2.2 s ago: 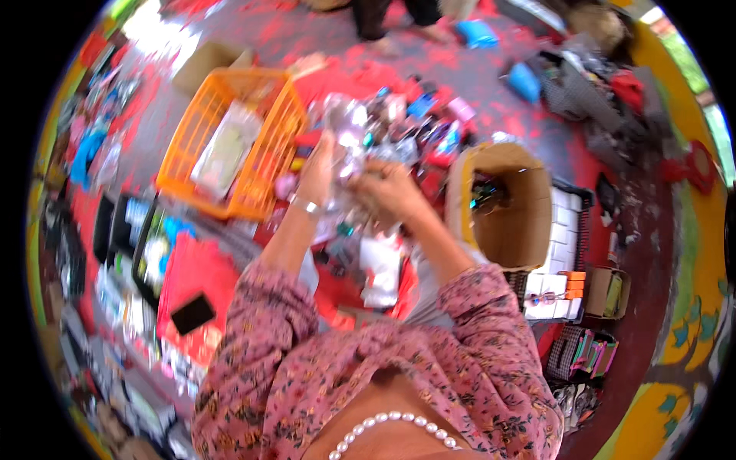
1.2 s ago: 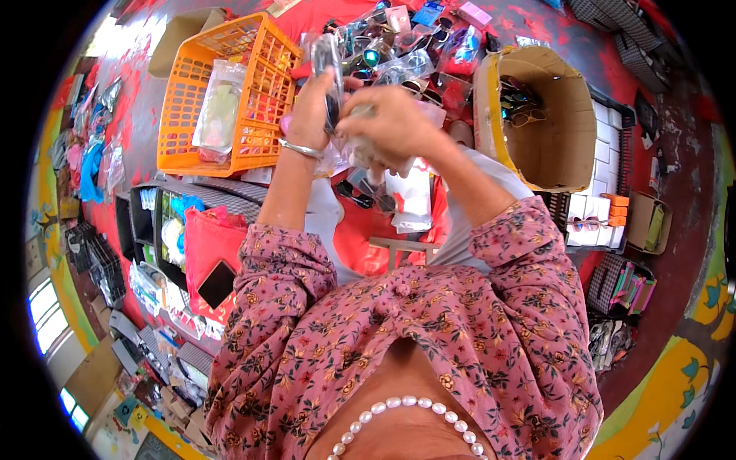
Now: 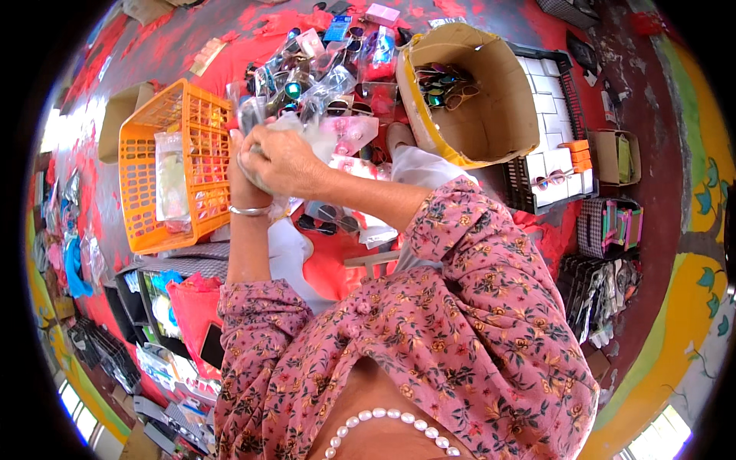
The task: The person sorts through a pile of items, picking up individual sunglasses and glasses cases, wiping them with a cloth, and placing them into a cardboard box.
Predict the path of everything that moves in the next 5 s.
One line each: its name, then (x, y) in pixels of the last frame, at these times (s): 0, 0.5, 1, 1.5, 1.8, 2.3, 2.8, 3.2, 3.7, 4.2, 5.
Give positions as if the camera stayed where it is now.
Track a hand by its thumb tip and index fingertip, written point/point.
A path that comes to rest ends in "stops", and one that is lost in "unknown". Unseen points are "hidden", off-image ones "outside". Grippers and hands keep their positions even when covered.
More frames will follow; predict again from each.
grey-beige wiping cloth: (293, 144) (288, 178) (290, 178) (310, 142) (308, 140) (230, 155) (256, 162) (257, 161) (240, 140) (255, 160) (247, 176)
bagged silver-lens sunglasses: (251, 132) (250, 145) (253, 127) (282, 92) (278, 76) (289, 68) (267, 77) (253, 132) (401, 25) (480, 76) (453, 111)
left hand: (231, 133)/(261, 122) (231, 124)/(239, 109) (180, 151)/(184, 139) (212, 162)/(199, 127) (313, 160)/(303, 130) (214, 145)/(218, 128) (236, 139)/(247, 133) (210, 134)/(240, 115) (201, 128)/(219, 115) (217, 137)/(234, 131) (214, 150)/(225, 147)
right hand: (248, 158)/(252, 152) (248, 179)/(279, 173) (262, 148)/(269, 146) (284, 96)/(289, 106) (285, 85)/(282, 92) (294, 75)/(294, 80) (275, 95)/(279, 106) (261, 140)/(265, 136) (417, 23)/(410, 29) (477, 84)/(476, 87) (458, 100)/(459, 102)

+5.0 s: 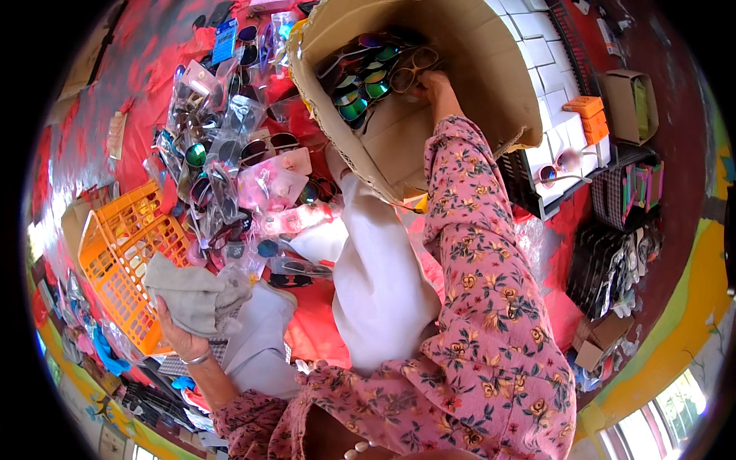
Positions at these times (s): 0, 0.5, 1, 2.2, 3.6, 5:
grey-beige wiping cloth: (195, 296) (176, 300) (147, 311) (190, 268) (174, 327) (214, 277)
bagged round blue mirrored sunglasses: hidden hidden hidden hidden (161, 292) (153, 307)
left hand: (158, 298)/(167, 276) (141, 313)/(147, 289) (119, 333)/(117, 308) (252, 249)/(249, 250) (149, 302)/(155, 274) (131, 320)/(123, 277)
right hand: (413, 73)/(416, 73) (413, 78)/(414, 78) (326, 48)/(321, 43) (138, 278)/(138, 235) (194, 332)/(172, 322) (182, 267)/(191, 251)

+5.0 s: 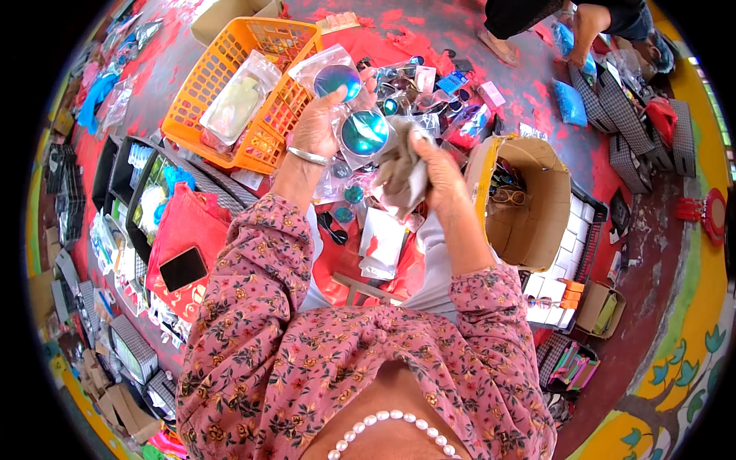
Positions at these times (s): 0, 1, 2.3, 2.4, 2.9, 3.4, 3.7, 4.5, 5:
grey-beige wiping cloth: (403, 164) (366, 144) hidden hidden (410, 161) (398, 158) (377, 151) (359, 177) (369, 178)
bagged round blue mirrored sunglasses: (350, 109) (331, 102) hidden hidden (337, 112) (378, 128) (356, 119) (354, 143) (382, 122)
left hand: (341, 84)/(360, 69) (327, 79)/(361, 78) (337, 93)/(366, 96) (345, 95)/(366, 95) (317, 82)/(353, 80) (354, 101)/(381, 103) (344, 111)/(364, 118) (347, 120)/(362, 127) (373, 130)/(385, 138)
right hand: (413, 135)/(406, 137) (377, 179)/(375, 154) (399, 178)/(388, 158) (424, 152)/(425, 129) (422, 156)/(420, 145) (395, 144)/(390, 126) (372, 136)/(373, 127) (387, 141)/(387, 132) (409, 134)/(409, 134)

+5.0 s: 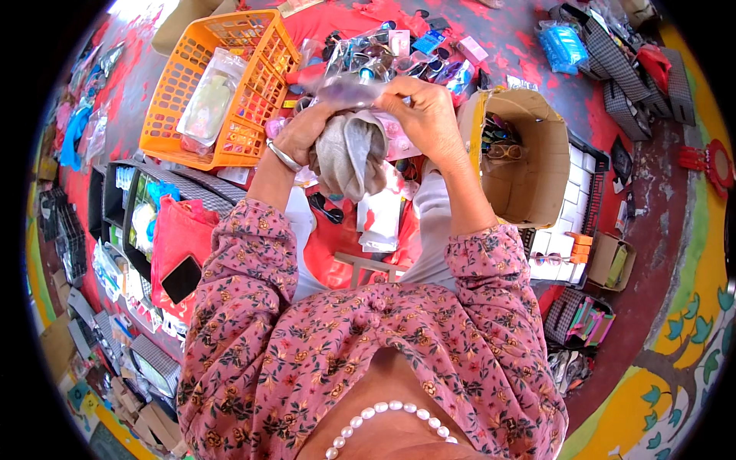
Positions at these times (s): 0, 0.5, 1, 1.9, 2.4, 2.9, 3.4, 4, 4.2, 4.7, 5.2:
grey-beige wiping cloth: (348, 153) (318, 109) (329, 111) (316, 135) (304, 144) (289, 132) (269, 104) (375, 85) (403, 85) (435, 113) (417, 104)
bagged round blue mirrored sunglasses: (348, 92) (403, 82) (379, 98) (508, 178) (514, 174) (501, 173) hidden hidden hidden hidden hidden
left hand: (345, 102)/(360, 108) (295, 68)/(315, 73) (305, 75)/(308, 88) (284, 87)/(292, 91) (274, 99)/(282, 102) (246, 89)/(257, 89) (204, 81)/(219, 70) (277, 74)/(292, 73) (321, 141)/(324, 146) (346, 188)/(323, 185) (335, 174)/(324, 177)
right hand: (380, 100)/(381, 100) (418, 80)/(418, 84) (405, 88)/(403, 83) (518, 179)/(516, 181) (509, 183)/(507, 186) (514, 163)/(511, 167) (537, 109)/(532, 107) (366, 60)/(367, 53) (404, 77)/(413, 65) (455, 107)/(463, 95) (427, 97)/(430, 85)

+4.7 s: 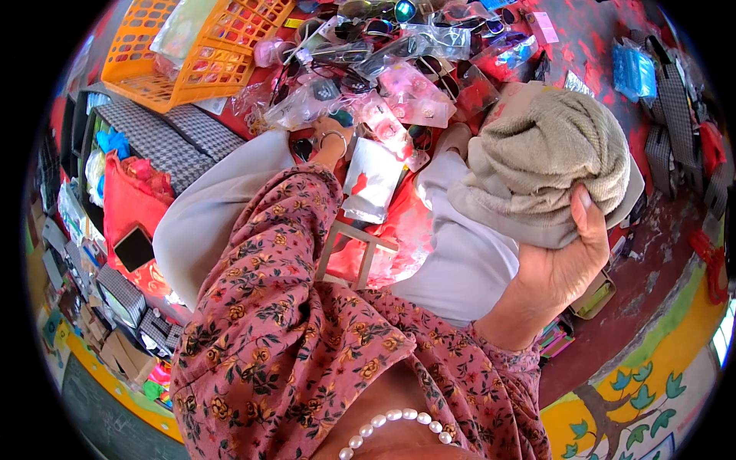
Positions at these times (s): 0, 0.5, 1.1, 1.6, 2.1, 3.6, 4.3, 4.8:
grey-beige wiping cloth: (546, 161) (535, 144) (532, 116) (417, 137) (544, 100) (462, 186) (465, 130) (527, 143)
bagged round blue-green mirrored sunglasses: (342, 120) (342, 125) (364, 107) (437, 126) (438, 161) (435, 136) (437, 51) (410, 98)
left hand: (351, 127)/(323, 117) (343, 113)/(327, 111) (345, 4)/outside (381, 8)/(457, 71) (426, 40)/(467, 80) outside (449, 41)/outside outside
right hand: (580, 188)/(583, 157) (556, 152)/(559, 124) (569, 116)/(555, 95) (436, 149)/(476, 122) (529, 122)/(573, 107) (445, 184)/(440, 151) (433, 148)/(442, 125) (567, 125)/(556, 105)

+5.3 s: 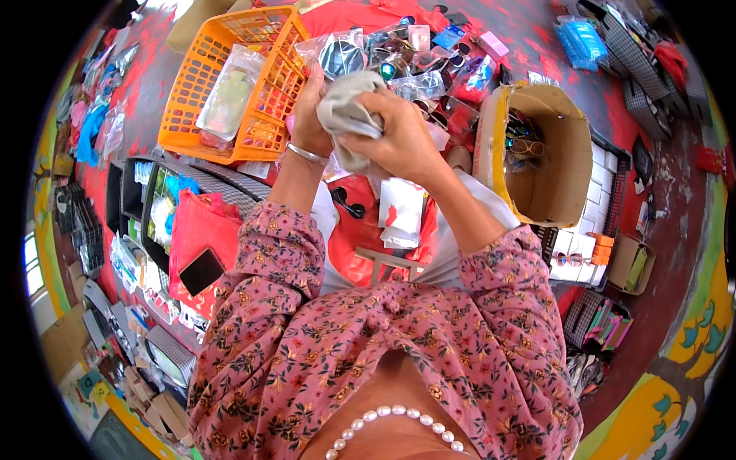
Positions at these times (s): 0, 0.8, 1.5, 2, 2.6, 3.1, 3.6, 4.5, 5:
grey-beige wiping cloth: (352, 115) (456, 90) (418, 108) (416, 74) (384, 118) (402, 109) (363, 84) (376, 131) (381, 150)
bagged round blue-green mirrored sunglasses: (343, 75) (358, 112) (313, 82) (328, 88) (339, 81) (343, 80) (324, 70) (338, 79) (349, 89)
left hand: (327, 70)/(371, 74) (338, 78)/(375, 65) (275, 63)/(313, 41) (293, 61)/(331, 54) (323, 66)/(336, 60) (344, 70)/(358, 59) (332, 65)/(352, 62) (333, 58)/(356, 60) (341, 64)/(353, 76)
right hand: (349, 137)/(349, 110) (466, 56)/(480, 46) (419, 82)/(426, 71) (426, 54)/(425, 47) (377, 115)/(375, 93) (396, 98)/(389, 73) (360, 116)/(361, 87) (384, 57)/(368, 71) (357, 90)/(368, 89)

